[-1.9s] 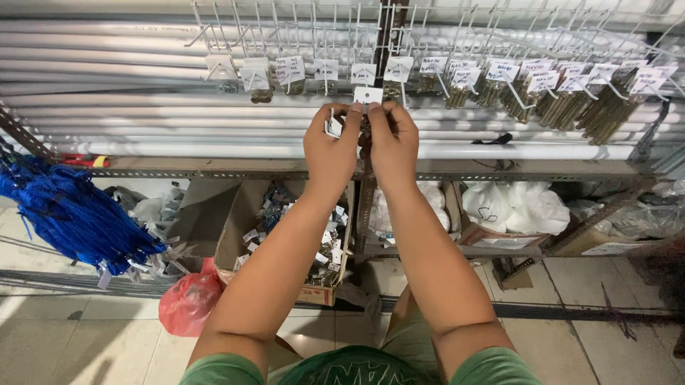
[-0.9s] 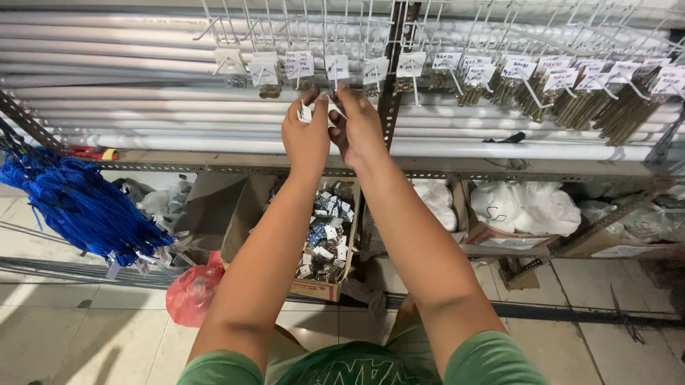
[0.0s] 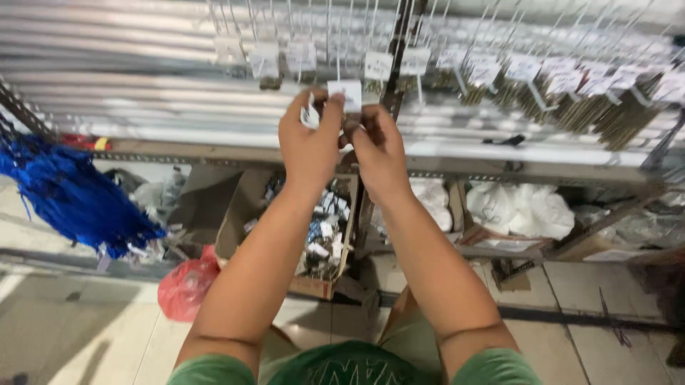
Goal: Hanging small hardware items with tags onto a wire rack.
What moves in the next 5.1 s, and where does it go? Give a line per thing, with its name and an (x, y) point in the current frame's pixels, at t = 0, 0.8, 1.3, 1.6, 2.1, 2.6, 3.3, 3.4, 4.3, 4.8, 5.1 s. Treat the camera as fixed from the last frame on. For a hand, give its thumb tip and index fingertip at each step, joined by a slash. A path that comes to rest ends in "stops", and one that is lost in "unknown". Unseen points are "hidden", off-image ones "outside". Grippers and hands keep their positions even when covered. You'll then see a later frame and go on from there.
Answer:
bunch of small tagged hardware packets: (310, 113) (341, 108) (337, 97) (328, 226) (304, 288) (305, 290) (274, 273) (275, 273) (264, 273) stops
small hardware packet with handwritten tag: (345, 102) (373, 83) (377, 63) (377, 63) hidden hidden hidden hidden hidden hidden hidden
packet of long brass screws: hidden hidden hidden (375, 219) (356, 304) (332, 303) (329, 267) (329, 268) hidden hidden hidden
left hand: (331, 90)/(324, 87) (357, 97)/(358, 100) (355, 88)/(342, 96) (336, 230)/(339, 228) (310, 290)/(309, 292) (296, 272)/(306, 282) (255, 259)/(267, 266) (256, 260)/(267, 267) (246, 262)/(256, 269) stops
right hand: (351, 115)/(350, 120) (380, 94)/(376, 100) (376, 86)/(380, 113) (364, 218)/(375, 228) (353, 311)/(355, 308) (344, 305)/(343, 302) (333, 273)/(337, 267) (333, 269)/(337, 264) (320, 265)/(316, 265) (335, 254)/(332, 256) (326, 245)/(323, 246)

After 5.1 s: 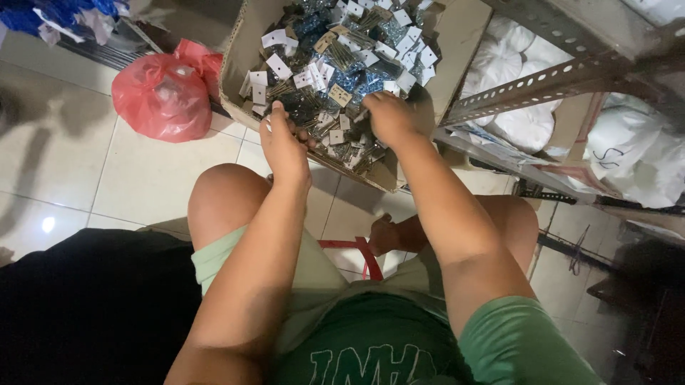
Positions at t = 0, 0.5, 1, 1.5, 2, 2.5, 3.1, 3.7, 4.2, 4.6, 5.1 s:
bunch of small tagged hardware packets: (296, 130) (295, 130) (300, 129) (302, 127) (350, 132) (358, 140) (346, 144) (345, 144) (343, 144) (363, 142) (359, 155)
tagged packet of silver nuts: hidden hidden hidden (364, 134) (376, 136) (384, 141) (369, 161) (380, 146) (360, 147) (389, 148) (400, 152)
left hand: (274, 103)/(283, 117) (274, 99)/(282, 114) (280, 99)/(289, 113) (286, 97)/(295, 112) (362, 128)/(359, 132) (379, 136)/(375, 141) (309, 107)/(375, 127) (306, 107)/(370, 122) (324, 102)/(364, 122) (375, 135)/(367, 129) (365, 143)/(377, 163)
right hand: (373, 110)/(368, 108) (368, 129)/(370, 124) (365, 154)/(368, 158) (374, 132)/(374, 124) (385, 133)/(379, 117) (406, 139)/(392, 143) (386, 161)/(379, 150) (388, 149)/(385, 130) (351, 156)/(360, 135) (380, 158)/(386, 145) (400, 162)/(403, 142)

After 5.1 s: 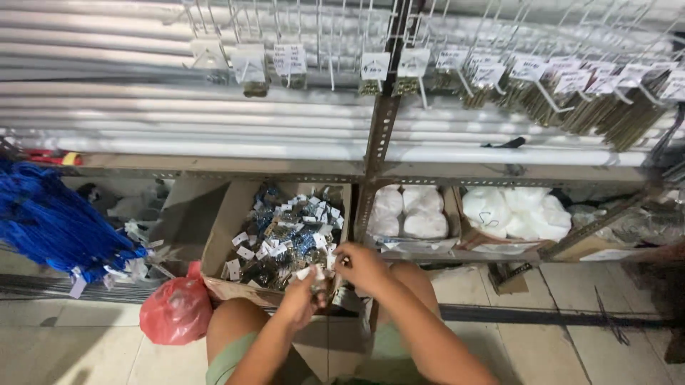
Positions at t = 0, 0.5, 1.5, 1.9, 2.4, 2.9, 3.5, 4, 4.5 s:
bunch of small tagged hardware packets: (312, 276) (314, 264) (312, 282) (318, 283) (314, 290) (319, 307) stops
tagged packet of silver nuts: (335, 261) (333, 253) (336, 275) (343, 272) (338, 294) (344, 304) (338, 313) (332, 311) hidden
left hand: (313, 266)/(329, 277) (320, 262)/(333, 257) (327, 283)/(335, 275) (320, 280)/(335, 274) (325, 293)/(329, 290) (316, 303)/(330, 300) (312, 302)/(323, 309) (332, 321)/(330, 310) (328, 324)/(330, 306)
right hand: (337, 268)/(335, 254) (342, 253)/(340, 245) (340, 271)/(338, 264) (344, 269)/(346, 265) (343, 292)/(345, 289) (350, 302)/(349, 300) (343, 312)/(343, 306) (337, 305)/(334, 304) (335, 308)/(335, 303)

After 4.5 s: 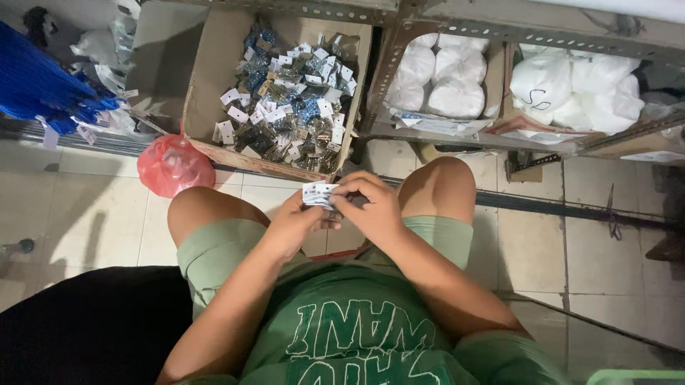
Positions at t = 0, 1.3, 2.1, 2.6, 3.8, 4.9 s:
bunch of small tagged hardware packets: (319, 198) (346, 53) outside outside outside outside
small hardware packet with white tag: hidden (419, 48) hidden outside outside outside
left hand: (328, 212)/(331, 193) (393, 47)/(372, 51) outside outside outside outside
right hand: (336, 197)/(337, 192) (405, 49)/(401, 42) outside outside outside outside

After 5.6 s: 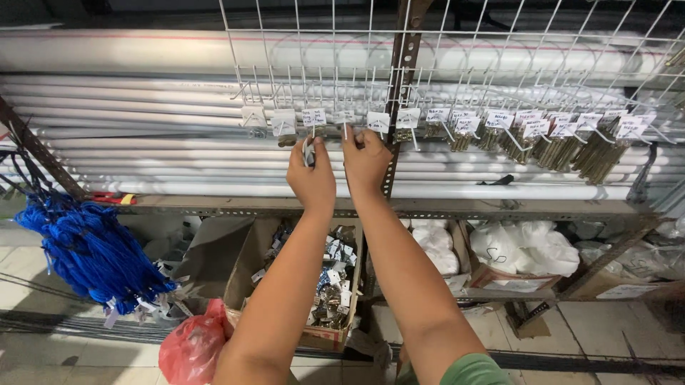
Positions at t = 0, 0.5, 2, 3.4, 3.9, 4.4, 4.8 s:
bunch of small tagged hardware packets: (309, 151) (298, 151) (320, 150) (299, 172) (322, 160) (315, 145) (303, 145)
nut packet with handwritten tag: (314, 120) (316, 124) (342, 134) (341, 121) (341, 121) hidden hidden
nut packet with handwritten tag: hidden hidden (312, 118) (321, 147) (344, 143) (340, 121) (342, 126)
left hand: (313, 138)/(312, 139) (306, 138)/(303, 136) (332, 138)/(334, 144) (309, 156)/(314, 157) (332, 145)/(337, 153) (326, 135)/(323, 138) (311, 136)/(311, 139)
right hand: (347, 128)/(351, 145) (326, 140)/(330, 141) (349, 137)/(343, 144) (331, 158)/(329, 160) (353, 147)/(346, 158) (348, 131)/(345, 149) (328, 148)/(329, 146)

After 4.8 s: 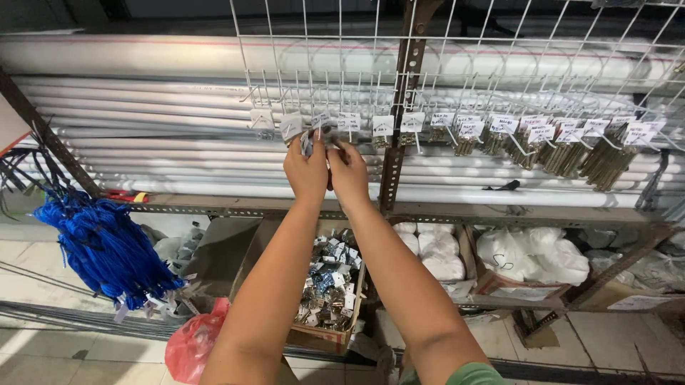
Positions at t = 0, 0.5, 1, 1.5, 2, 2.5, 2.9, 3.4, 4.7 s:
bunch of small tagged hardware packets: (306, 143) (298, 148) (304, 171) (325, 159) (321, 152) (272, 151) (274, 155) (276, 164) (300, 157)
nut packet with handwritten tag: (320, 124) (318, 130) (324, 150) (345, 143) (343, 128) (349, 125) stops
tagged packet of brass washers: (291, 128) (291, 128) (291, 128) (291, 128) (291, 128) (286, 130) (291, 132) (292, 137) (319, 145)
left hand: (314, 134)/(315, 137) (312, 140)/(310, 142) (317, 156)/(320, 159) (337, 148)/(340, 150) (332, 144)/(332, 146) (283, 142)/(278, 139) (285, 146)/(290, 148) (282, 151)/(291, 157) (311, 143)/(318, 150)
right hand: (331, 147)/(333, 145) (321, 143)/(321, 146) (333, 164)/(332, 164) (356, 149)/(352, 157) (355, 135)/(354, 147) (297, 153)/(303, 144) (301, 146)/(304, 148) (303, 145)/(303, 147) (333, 148)/(330, 161)

